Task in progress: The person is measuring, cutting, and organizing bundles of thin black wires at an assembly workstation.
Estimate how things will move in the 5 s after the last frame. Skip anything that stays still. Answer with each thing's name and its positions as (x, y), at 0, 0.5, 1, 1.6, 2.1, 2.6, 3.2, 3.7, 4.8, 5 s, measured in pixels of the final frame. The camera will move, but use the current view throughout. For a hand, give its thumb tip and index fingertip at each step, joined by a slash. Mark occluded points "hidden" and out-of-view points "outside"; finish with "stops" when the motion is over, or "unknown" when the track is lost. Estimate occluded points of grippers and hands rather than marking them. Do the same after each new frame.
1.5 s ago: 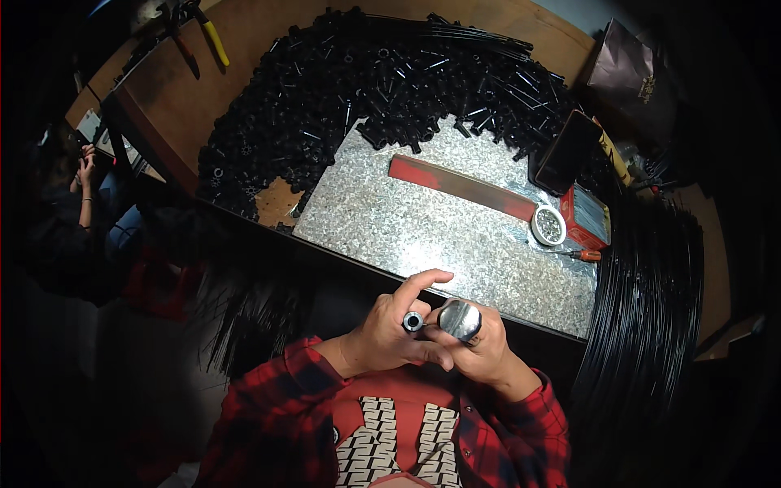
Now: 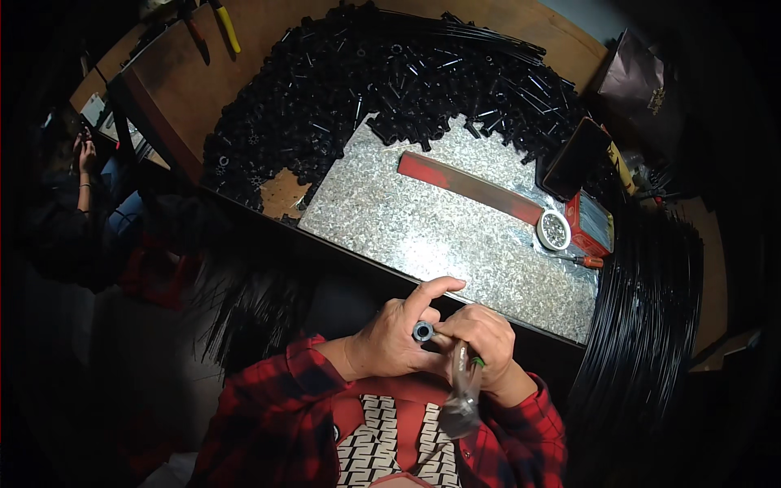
green-handled metal pincers: (463, 384) (492, 362) (503, 346) (463, 355) (432, 310) (431, 319) (450, 322) (458, 322) (460, 321) (454, 326)
black rib assembly with tubular plastic hub: (422, 332) (419, 330) (420, 327) (412, 322) (343, 286) (362, 294) (390, 302) (399, 305) stops
left hand: (456, 366)/(455, 277) (457, 374)/(452, 277) (455, 377)/(452, 274) (449, 372)/(446, 271) (381, 337)/(377, 238) (404, 346)/(403, 265) (439, 340)/(422, 271) (447, 340)/(432, 272) (447, 343)/(432, 275) (444, 348)/(428, 276)
right hand: (432, 347)/(441, 326) (433, 339)/(437, 328) (435, 330)/(440, 328) (423, 336)/(433, 322) (463, 345)/(453, 290) (473, 340)/(450, 299) (480, 341)/(466, 298) (491, 333)/(476, 297) (500, 330)/(482, 296) (490, 344)/(471, 302)

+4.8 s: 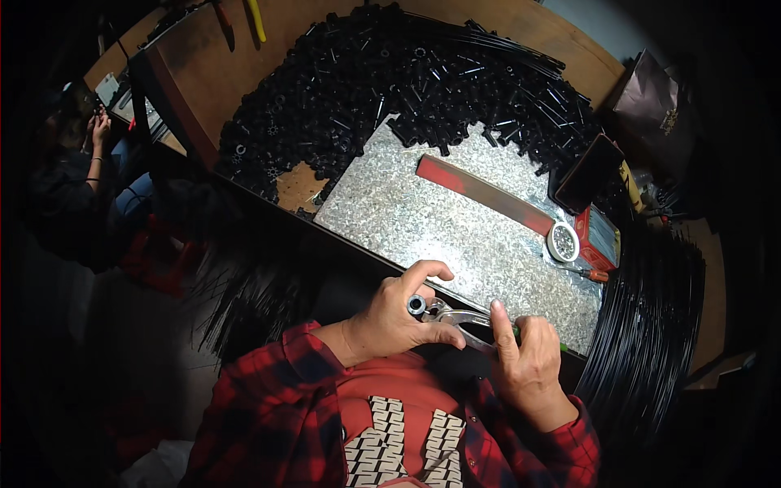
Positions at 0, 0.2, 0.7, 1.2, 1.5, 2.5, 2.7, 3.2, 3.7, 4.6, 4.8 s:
green-handled metal pincers: (470, 326) (466, 330) (463, 331) (464, 340) (452, 341) (535, 296) stops
black rib assembly with tubular plastic hub: (416, 305) (413, 303) (396, 302) (396, 308) (386, 308) hidden hidden hidden hidden hidden hidden
bundle of thin black umbrella ribs: hidden hidden hidden hidden hidden hidden hidden hidden (664, 302) (668, 302) (686, 307)
left hand: (459, 346)/(448, 278) (456, 350)/(445, 278) (441, 354)/(431, 272) (437, 358)/(436, 279) (426, 336)/(432, 280) (96, 211)/(114, 202) (253, 242)/(261, 249) (270, 241)/(259, 230) (281, 242)/(278, 227) (302, 260)/(302, 237) (305, 267)/(309, 241)
right hand: (509, 336)/(496, 301) (499, 350)/(484, 306) (488, 344)/(478, 301) (494, 358)/(481, 318) (476, 361)/(464, 316) (627, 314)/(637, 319) (617, 320)/(631, 323) (624, 314)/(631, 318) (658, 312)/(658, 320) (672, 312)/(675, 320) (682, 318)/(686, 326)

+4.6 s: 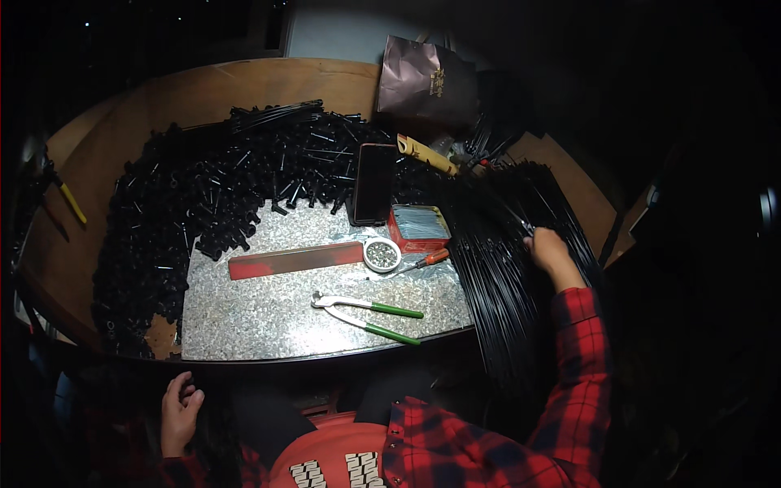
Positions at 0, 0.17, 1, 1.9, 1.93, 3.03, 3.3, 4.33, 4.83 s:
bundle of thin black umbrella ribs: (525, 226) (543, 217) (486, 163) (257, 276) (258, 275) (303, 250) (269, 269) (209, 293) (201, 297)
left hand: (197, 394)/(188, 376) (203, 399)/(194, 377) (234, 407)/(221, 372) (254, 296)/(249, 273) (251, 295)/(249, 274) unknown
right hand: (534, 230)/(543, 234) (546, 228)/(556, 230) (488, 179)/(504, 178) (288, 298)/(303, 300) (289, 294)/(303, 299) (330, 272)/(348, 273) (290, 294)/(306, 289) (332, 406)/(320, 379) (420, 288)/(421, 286)

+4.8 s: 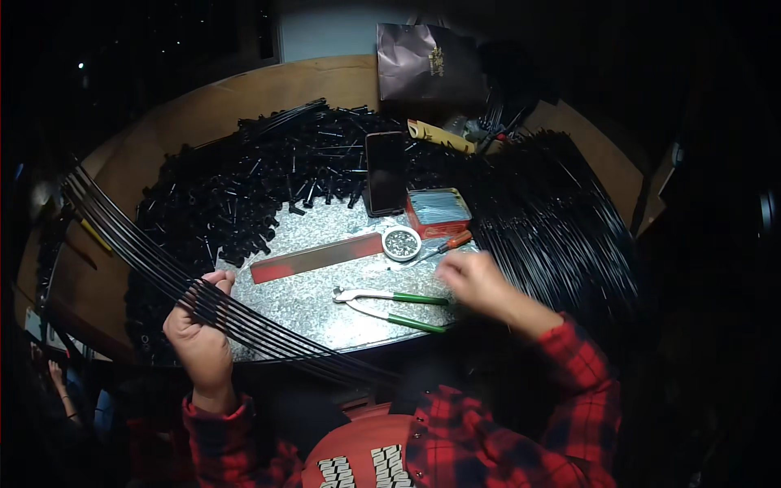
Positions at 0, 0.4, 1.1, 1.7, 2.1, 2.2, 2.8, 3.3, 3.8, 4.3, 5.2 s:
bundle of thin black umbrella ribs: (214, 305) (215, 313) (254, 317) (273, 293) (288, 266) (301, 296) (312, 303) (302, 306) (302, 306) (303, 309) (313, 307)
single black umbrella rib: hidden hidden (365, 237) (288, 258) hidden hidden hidden hidden hidden hidden hidden
left hand: (221, 286)/(216, 276) (228, 293)/(224, 280) (281, 302)/(271, 279) (292, 286)/(285, 273) (302, 272)/(305, 251) (315, 306)/(317, 287) (337, 367)/(328, 315) (339, 361)/(321, 312) (339, 359)/(314, 308) (340, 363)/(325, 313) (345, 369)/(338, 320)
right hand: (439, 273)/(440, 272) (493, 241)/(500, 243) (416, 285)/(419, 280) (359, 367)/(344, 370) (342, 361)/(350, 368) (345, 372)/(354, 377) (352, 375)/(362, 370) (334, 356)/(335, 351) (339, 349)/(341, 347) (352, 322)/(350, 319) (362, 347)/(350, 330)

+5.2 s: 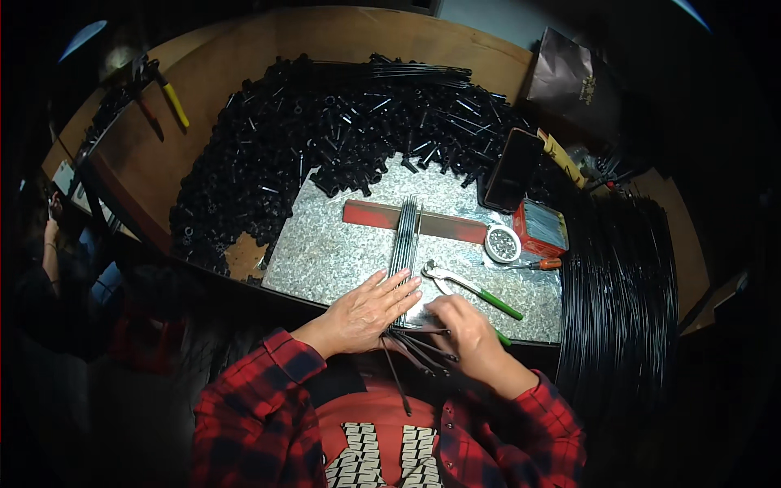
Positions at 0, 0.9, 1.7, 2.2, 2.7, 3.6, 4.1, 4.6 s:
left hand: (400, 342)/(418, 292) (402, 336)/(421, 283) (401, 340)/(422, 284) (400, 339)/(421, 282) (404, 343)/(421, 283) (402, 338)/(406, 281) stops
right hand: (434, 329)/(433, 309) (420, 235)/(429, 233) (410, 228)/(422, 224) (432, 220)/(422, 200) (430, 203)/(410, 186) (507, 219)/(507, 214) (470, 236)/(476, 230) (500, 259)/(510, 250)

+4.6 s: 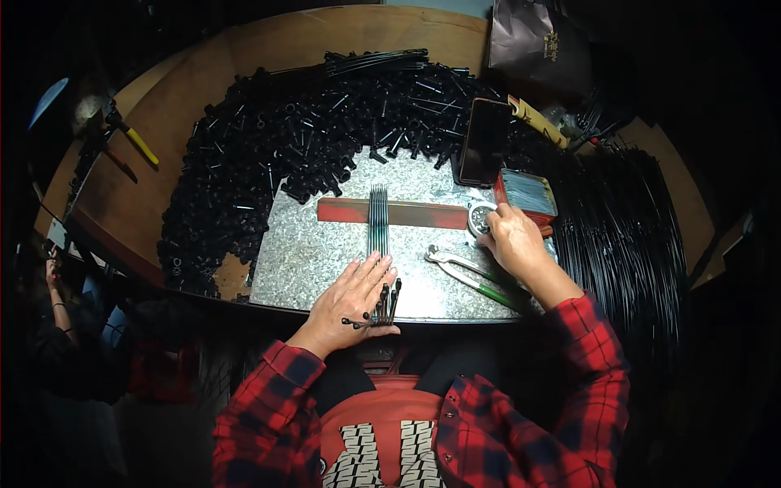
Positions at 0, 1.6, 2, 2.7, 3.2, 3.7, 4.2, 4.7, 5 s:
short thin silver wire: hidden hidden (414, 201) (402, 204) (405, 201) (403, 200) (402, 200) (399, 199) (394, 199)
right hand: (487, 237)/(496, 226) (549, 196)/(546, 192) (441, 198)/(437, 194) (429, 202)/(427, 200) (429, 196)/(427, 193) (430, 196)/(429, 195) (432, 197)/(429, 197) (425, 198)/(420, 195) (419, 198)/(418, 197)

